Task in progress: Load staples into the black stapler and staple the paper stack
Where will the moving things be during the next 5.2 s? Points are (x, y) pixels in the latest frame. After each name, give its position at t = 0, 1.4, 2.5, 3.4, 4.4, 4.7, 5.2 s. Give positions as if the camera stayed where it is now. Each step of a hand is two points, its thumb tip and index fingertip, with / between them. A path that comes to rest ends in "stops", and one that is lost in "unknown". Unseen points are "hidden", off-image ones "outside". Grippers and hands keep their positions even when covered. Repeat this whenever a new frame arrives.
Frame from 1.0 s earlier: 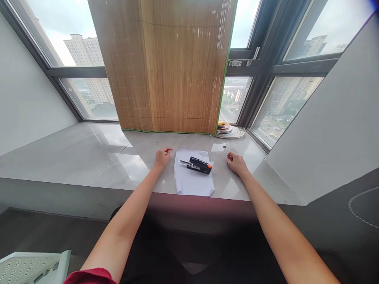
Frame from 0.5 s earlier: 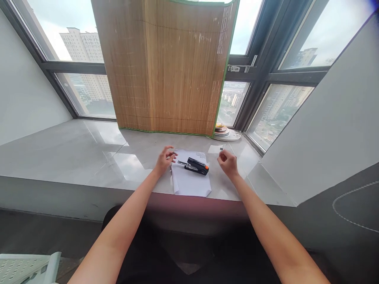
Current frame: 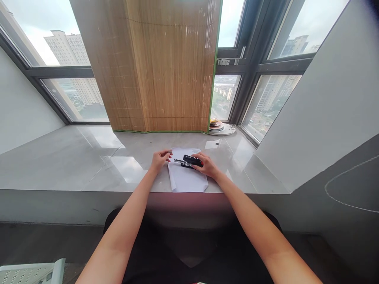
black stapler: (192, 162) (193, 161) (193, 168) (213, 148) (206, 151) stops
left hand: (171, 153)/(172, 151) (181, 161)/(182, 161) (185, 168)/(184, 159) (193, 151)/(192, 148) (196, 162)/(204, 158) stops
right hand: (193, 165)/(192, 158) (195, 165)/(191, 158) (193, 169)/(190, 163) (212, 151)/(210, 147) (206, 147)/(199, 145) stops

